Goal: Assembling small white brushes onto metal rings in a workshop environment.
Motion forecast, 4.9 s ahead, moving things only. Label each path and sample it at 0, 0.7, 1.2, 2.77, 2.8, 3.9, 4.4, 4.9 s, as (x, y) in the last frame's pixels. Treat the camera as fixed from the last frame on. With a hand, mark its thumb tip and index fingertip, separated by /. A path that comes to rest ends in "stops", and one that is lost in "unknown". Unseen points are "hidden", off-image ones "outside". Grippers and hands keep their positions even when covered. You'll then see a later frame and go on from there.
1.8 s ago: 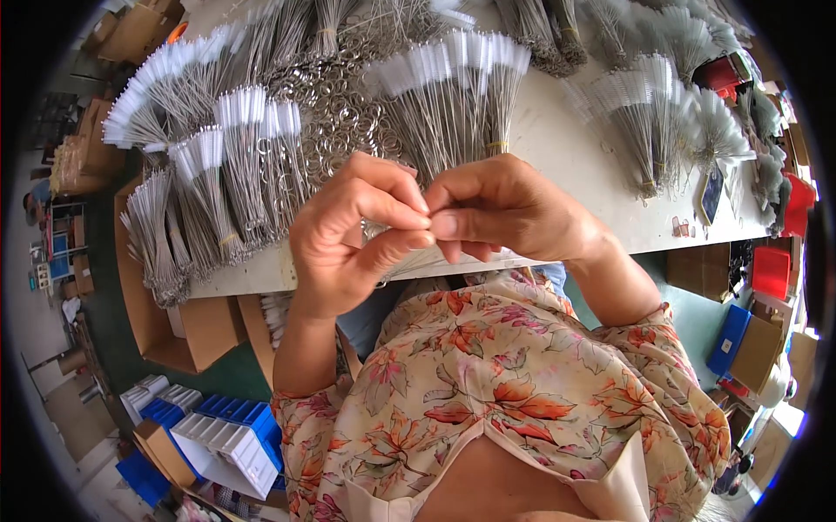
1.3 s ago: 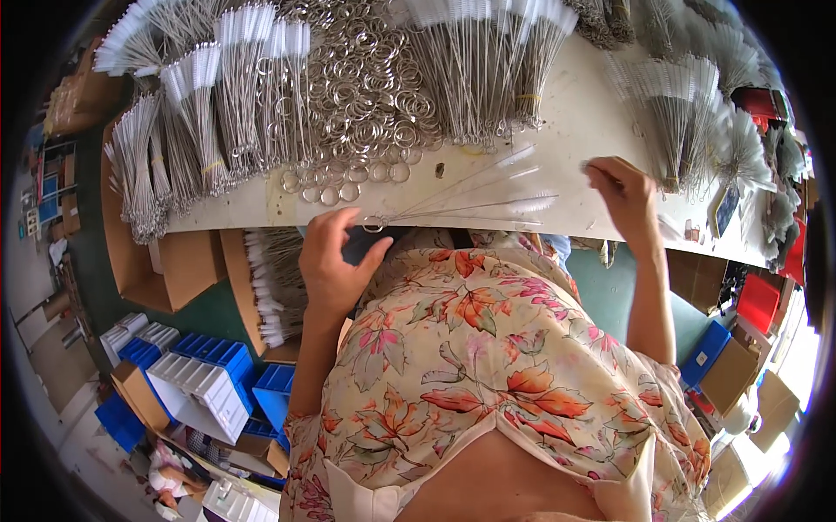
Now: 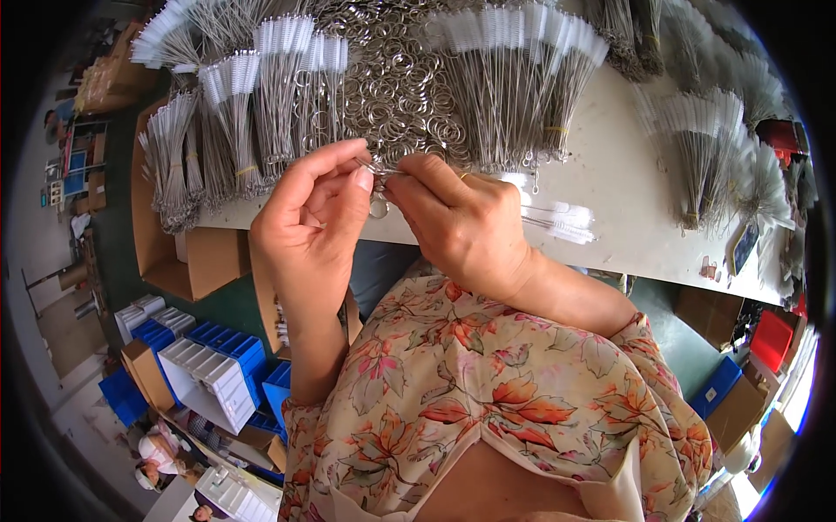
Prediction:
white brush set on a metal ring: (503, 204) (428, 180) (433, 168) (457, 149) (457, 143) (196, 354) (300, 320) (321, 326)
left hand: (361, 175)/(356, 144) (385, 185)/(331, 119) (386, 160)/(360, 86) (365, 85)/(383, 69) (351, 73)/(381, 59) (164, 286)/(178, 274) (341, 283)/(342, 281) (354, 323)/(354, 323)
right hand: (414, 201)/(407, 190) (428, 169)/(412, 164) (437, 163)/(429, 144) (469, 125)/(450, 127) (470, 118)/(452, 121) (359, 226)/(353, 220) (406, 234)/(406, 230) (411, 226)/(410, 222)

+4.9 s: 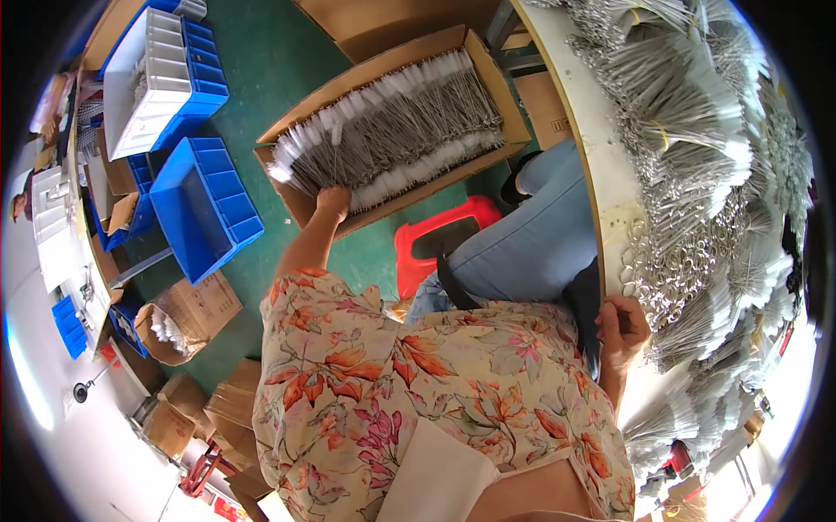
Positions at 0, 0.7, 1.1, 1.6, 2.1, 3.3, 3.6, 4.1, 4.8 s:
white brush set on a metal ring: (313, 167) (301, 167) (297, 173) hidden hidden hidden hidden hidden hidden
left hand: (342, 201)/(341, 200) (319, 167)/(317, 171) (323, 184)/(294, 184) (352, 156)/(336, 152) (326, 153)/(302, 157) (454, 141)/(457, 122) (451, 126)/(459, 116) (435, 152)/(429, 147) unknown
right hand: (605, 306)/(606, 303) (620, 307)/(619, 308) (623, 307)/(620, 309) (625, 314)/(623, 317) (616, 309)/(615, 310) (613, 328)/(607, 332) (609, 322)/(603, 321) (607, 317)/(604, 315) (667, 418)/(667, 411)

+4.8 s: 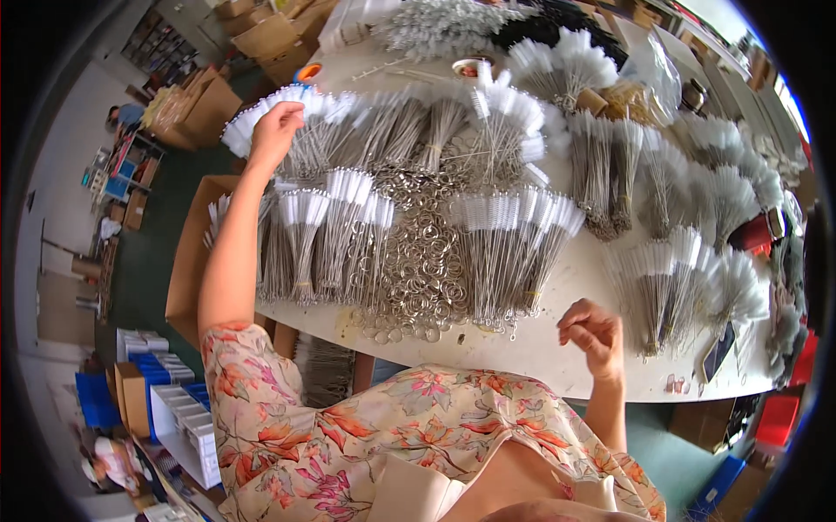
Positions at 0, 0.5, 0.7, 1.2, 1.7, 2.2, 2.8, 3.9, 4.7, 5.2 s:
bunch of white wire brushes: hidden hidden (303, 67) (365, 119) (351, 116) (308, 104) (321, 194) (443, 325) (487, 368) (538, 333)
left hand: (300, 115)/(302, 108) (307, 117)/(304, 114) (306, 77)/(310, 76) (372, 133)/(363, 132) (350, 132)/(349, 136) (313, 122)/(317, 125) (321, 210)/(341, 213) (460, 290)/(459, 280) (461, 355)/(458, 340) (420, 236)/(416, 231)
right hand: (570, 330)/(564, 325) (558, 175)/(556, 174) (533, 171)/(539, 164) (521, 136)/(510, 133) (681, 109)/(676, 108) (671, 185)/(679, 189) (603, 149)/(610, 142) (469, 240)/(452, 239) (472, 362)/(466, 361) (498, 323)/(497, 319)

